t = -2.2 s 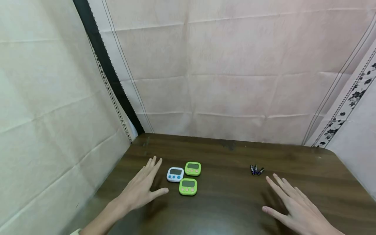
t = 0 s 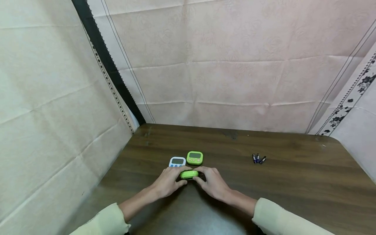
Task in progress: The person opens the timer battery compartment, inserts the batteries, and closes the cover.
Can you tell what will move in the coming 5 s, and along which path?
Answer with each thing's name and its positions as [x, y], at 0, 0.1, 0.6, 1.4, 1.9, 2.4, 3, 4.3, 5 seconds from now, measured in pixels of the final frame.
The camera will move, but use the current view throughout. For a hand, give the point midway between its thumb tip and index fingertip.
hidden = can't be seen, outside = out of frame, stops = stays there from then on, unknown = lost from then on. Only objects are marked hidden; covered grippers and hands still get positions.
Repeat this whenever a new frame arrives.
green digital timer: [189, 174] [190, 174] [197, 163] [207, 161] [212, 164] [214, 164] [216, 162] [208, 167] [212, 168]
green battery cover: hidden hidden hidden [214, 161] [219, 163] [221, 164] [227, 160] [243, 168] [249, 175]
left hand: [189, 176] [189, 174] [192, 161] [204, 159] [209, 160] [211, 160] [213, 159] [205, 164] [209, 166]
right hand: [191, 175] [192, 174] [201, 163] [213, 159] [216, 162] [218, 163] [224, 160] [241, 164] [248, 170]

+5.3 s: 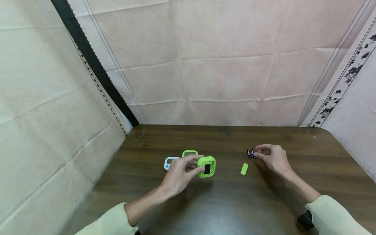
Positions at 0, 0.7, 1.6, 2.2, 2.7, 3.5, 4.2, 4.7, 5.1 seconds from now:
small black and blue battery: [256, 156] [258, 154] [262, 146] [240, 151] [225, 160] [216, 164] stops
right hand: [254, 152] [257, 154] [259, 146] [238, 148] [223, 158] [215, 164] [216, 159] [214, 163] [213, 165]

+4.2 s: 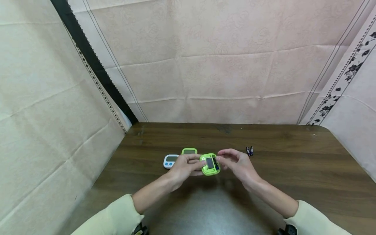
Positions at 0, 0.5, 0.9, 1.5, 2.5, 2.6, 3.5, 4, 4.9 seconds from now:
green digital timer: [210, 164] [210, 165] [210, 166] [210, 168] [200, 162] [200, 162] [201, 162] [205, 162] [209, 163]
green battery cover: hidden hidden hidden hidden [243, 167] [244, 167] [244, 162] [224, 162] [216, 162]
small black and blue battery: [216, 163] [216, 162] [216, 163] [216, 166] [205, 162] [205, 162] [207, 162] [210, 162] hidden
left hand: [205, 160] [206, 162] [205, 162] [206, 163] [196, 158] [196, 158] [197, 158] [201, 158] [206, 159]
right hand: [215, 157] [213, 161] [212, 163] [215, 160] [242, 166] [242, 166] [242, 158] [224, 158] [216, 160]

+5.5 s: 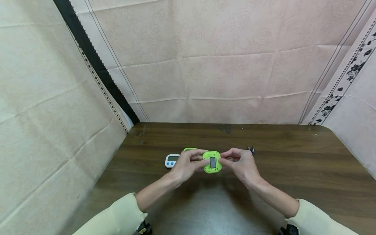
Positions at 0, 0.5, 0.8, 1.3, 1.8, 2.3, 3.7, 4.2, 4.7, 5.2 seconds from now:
green digital timer: [212, 162] [213, 163] [213, 163] [214, 164] [219, 168] [223, 170] [221, 157] [210, 152] stops
green battery cover: [219, 161] [220, 161] [220, 162] [221, 163] [227, 168] hidden hidden hidden hidden hidden
left hand: [209, 158] [210, 159] [210, 160] [211, 160] [216, 164] [219, 167] [186, 151] [189, 153] [189, 153] [193, 148]
right hand: [218, 159] [219, 160] [220, 164] [222, 167] [228, 172] [226, 176] [217, 157] [207, 152] [202, 150] [194, 151]

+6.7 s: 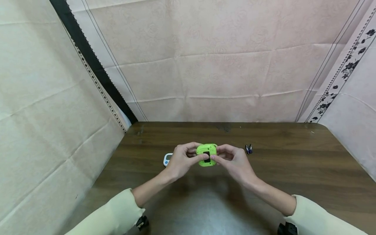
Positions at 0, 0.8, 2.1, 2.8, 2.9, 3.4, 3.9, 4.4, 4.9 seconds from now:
green digital timer: [206, 155] [210, 160] [205, 160] stops
green battery cover: [213, 154] [219, 158] [235, 171] [235, 175] stops
small black and blue battery: [251, 149] [251, 149] [251, 149] [251, 149] [251, 149] [251, 149] [250, 148] [256, 145] [232, 150]
left hand: [206, 153] [210, 158] [205, 158] stops
right hand: [211, 154] [214, 158] [231, 169] [236, 161] [241, 154] [252, 145] [249, 147] [253, 144] [232, 149]

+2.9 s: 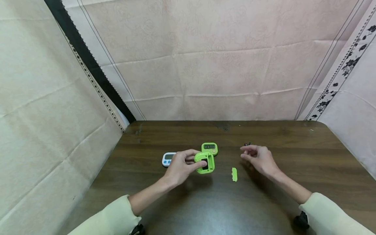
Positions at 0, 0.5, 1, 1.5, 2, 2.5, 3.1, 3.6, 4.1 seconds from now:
small black and blue battery: [250, 144] [250, 144] [250, 147] [255, 144] [231, 149] [214, 163] stops
right hand: [240, 153] [251, 144] [248, 146] [253, 143] [231, 149] [215, 164] [215, 165] [212, 160] [212, 161]

